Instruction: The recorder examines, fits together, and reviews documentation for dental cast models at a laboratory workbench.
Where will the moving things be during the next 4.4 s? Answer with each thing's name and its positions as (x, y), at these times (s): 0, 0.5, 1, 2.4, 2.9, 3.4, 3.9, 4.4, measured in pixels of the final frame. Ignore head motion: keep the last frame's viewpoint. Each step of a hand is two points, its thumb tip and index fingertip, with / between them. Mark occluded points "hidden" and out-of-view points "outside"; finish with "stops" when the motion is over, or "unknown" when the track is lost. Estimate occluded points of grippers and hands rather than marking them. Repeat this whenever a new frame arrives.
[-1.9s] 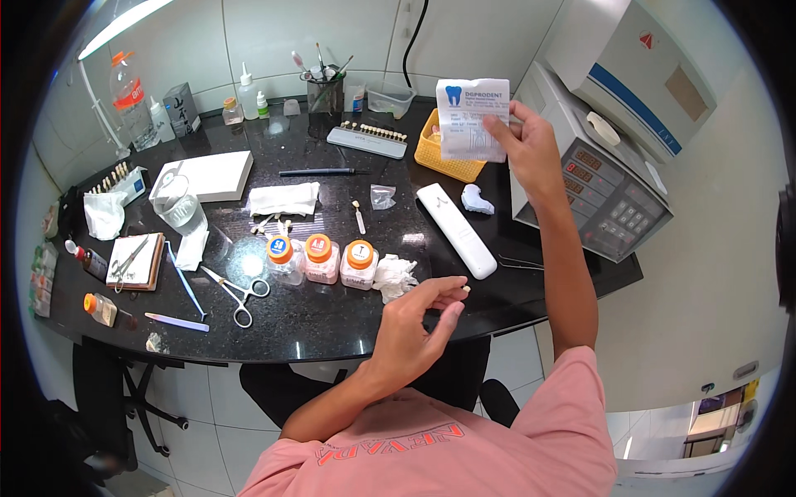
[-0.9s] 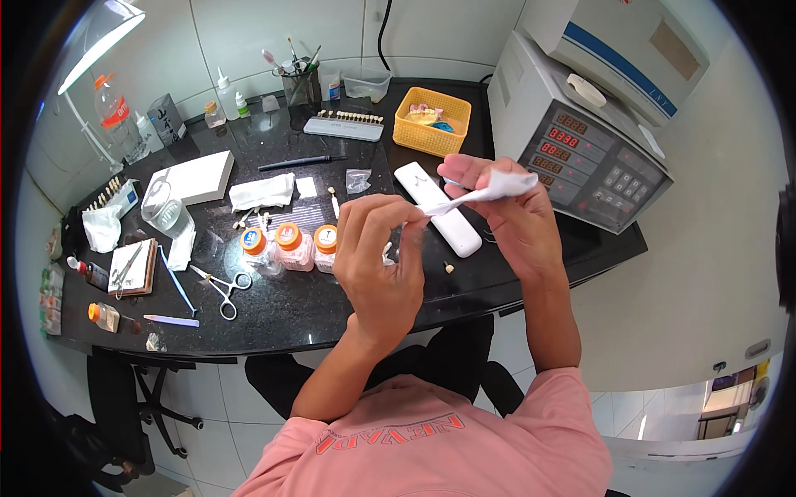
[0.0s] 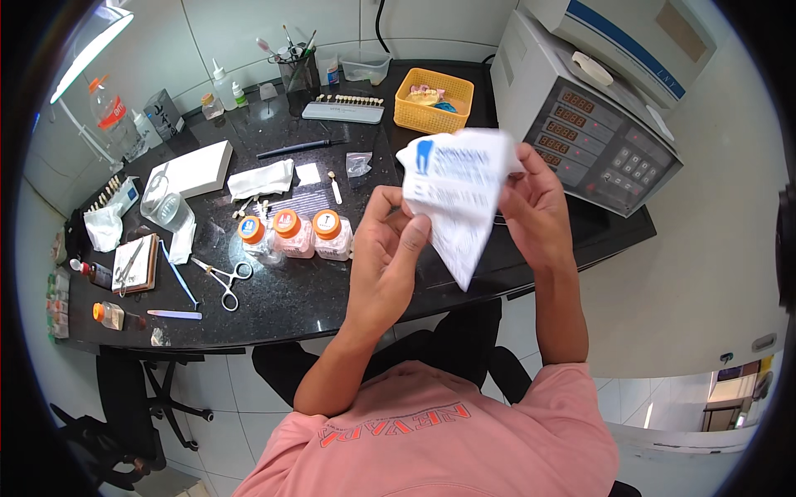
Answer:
folded white dental order form: (460, 199) (482, 198) (533, 183) (492, 208) (478, 206) (459, 224) (459, 219) (466, 222)
left hand: (427, 214)/(422, 208) (441, 195)/(444, 177) (468, 231)/(453, 167) (442, 211)/(432, 187) (424, 231)/(402, 204) (416, 252)/(391, 226) (413, 251)/(387, 220) (412, 251)/(387, 216)
right hand: (496, 198)/(491, 143) (518, 202)/(513, 180) (559, 182)/(548, 161) (548, 204)/(539, 190) (526, 216)/(519, 196) (502, 292)/(550, 207) (505, 238)/(535, 214) (520, 235)/(538, 209)

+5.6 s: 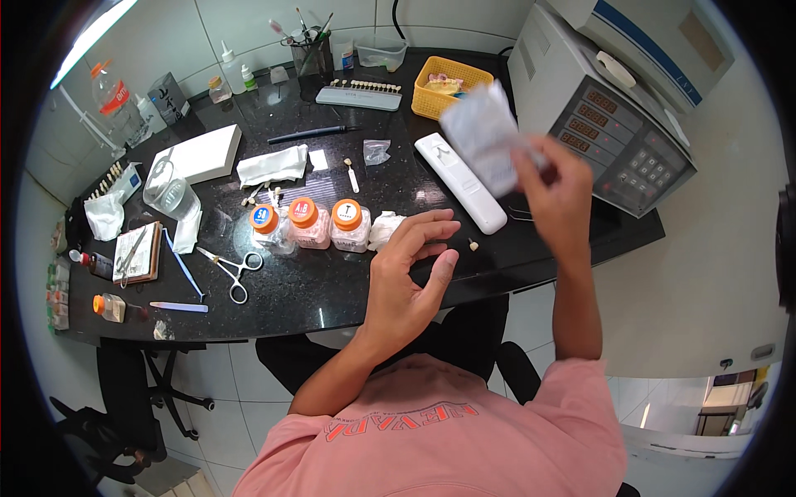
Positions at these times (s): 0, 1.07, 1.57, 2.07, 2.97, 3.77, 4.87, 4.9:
folded white dental order form: (485, 137) (463, 76) stops
crumpled white tissue: (386, 229) (386, 229) (386, 229) (386, 229) (386, 229) (386, 229) (411, 277) (400, 284)
right hand: (516, 149)/(514, 140) (483, 79)/(482, 71) (477, 251)/(484, 240) (542, 181)/(546, 179) (653, 67)/(651, 56) (410, 355)/(410, 351) (432, 283)/(411, 260) (426, 295)/(402, 270)

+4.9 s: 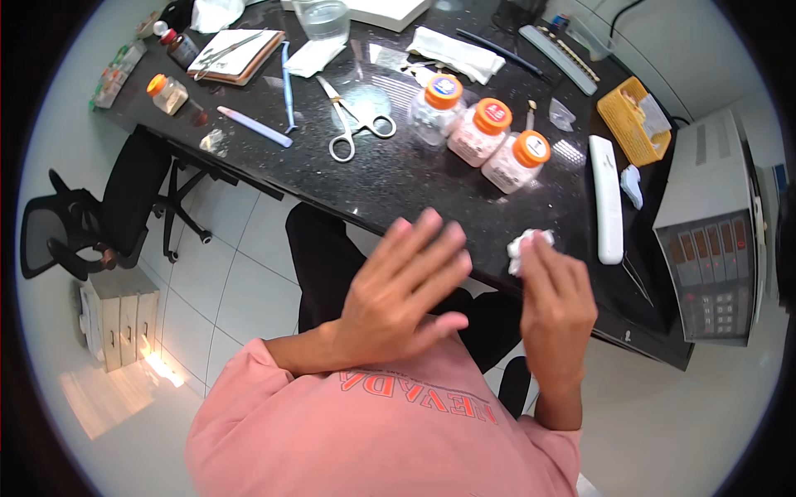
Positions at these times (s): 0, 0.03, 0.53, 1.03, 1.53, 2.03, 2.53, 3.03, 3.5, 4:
crumpled white tissue: (527, 248) (514, 248) (361, 168) (569, 187) (559, 161) stops
steel locking forceps with ring handles: (352, 121) (352, 121) (352, 121) (352, 121) (352, 121) (355, 137) (377, 200) (453, 228) (592, 226) (563, 114)
left hand: (448, 293)/(446, 243) (448, 312)/(452, 268) (392, 363)/(409, 355) (483, 245)/(494, 226) (507, 246)/(521, 223) (390, 215)/(387, 173) (394, 252)/(411, 239) (512, 298)/(536, 283) (522, 323)/(556, 316) (418, 456)/(429, 431)
right hand: (533, 266)/(534, 233) (522, 273)/(522, 236) (385, 210)/(369, 170) (572, 210)/(575, 189) (595, 194)/(596, 167) (584, 282)/(570, 295) (508, 280)/(514, 271) (501, 299)/(514, 273) (586, 262)/(594, 240) (587, 142)/(592, 126)

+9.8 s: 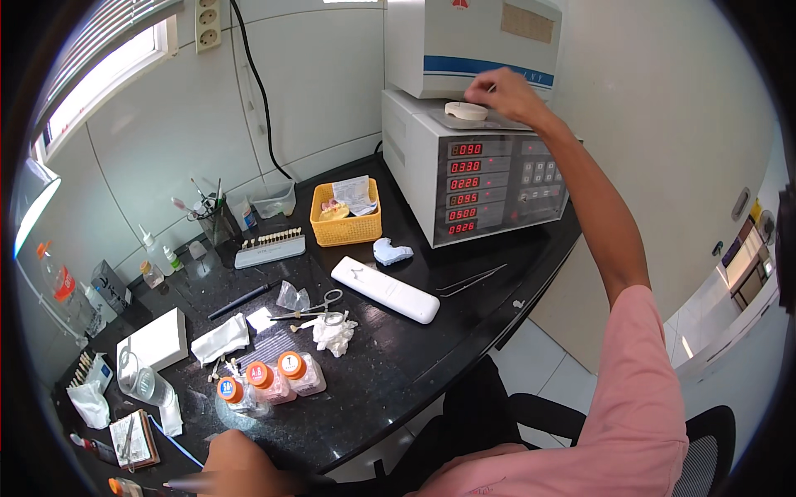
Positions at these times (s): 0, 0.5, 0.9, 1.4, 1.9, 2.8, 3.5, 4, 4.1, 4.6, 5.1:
small ivory dental crown: (450, 169) (423, 253) (400, 325) (399, 340) (402, 338) (398, 344) (398, 336) (401, 334) (401, 334) (402, 333) (399, 341)
right hand: (470, 96)/(473, 95) (403, 307)/(392, 313) (403, 326)/(391, 313) (405, 340)/(398, 320) (405, 343)/(399, 327) (403, 346)/(394, 327) (403, 345)/(394, 324) (406, 338)/(398, 323) stops

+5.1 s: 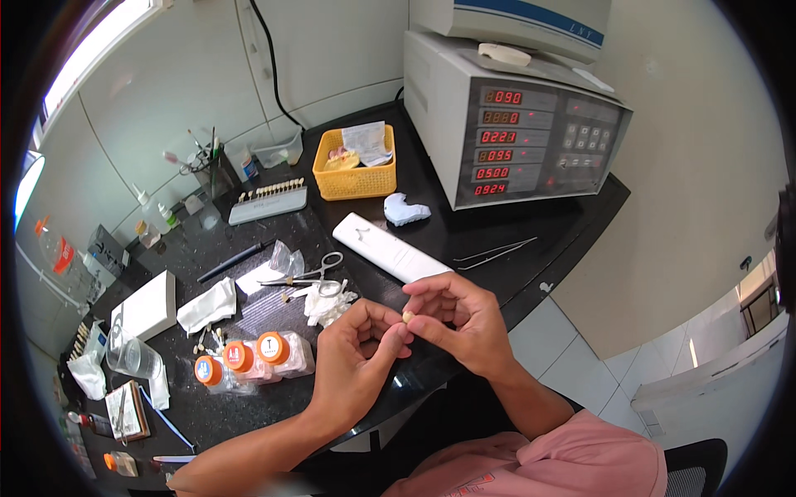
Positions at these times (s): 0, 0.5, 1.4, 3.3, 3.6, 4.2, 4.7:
small ivory dental crown: (408, 317) (423, 298) hidden (506, 47) stops
left hand: (406, 326)/(403, 326) (401, 323)/(397, 315) (402, 319)/(405, 315) (404, 325)/(409, 320) (405, 326)/(408, 323) (390, 315)/(392, 331) (403, 337)/(386, 334)
right hand: (411, 323)/(408, 291) (426, 305)/(421, 287) (523, 42)/(522, 38) (505, 29)/(513, 20) (610, 110)/(630, 76) (502, 322)/(474, 323) (499, 351)/(484, 350)

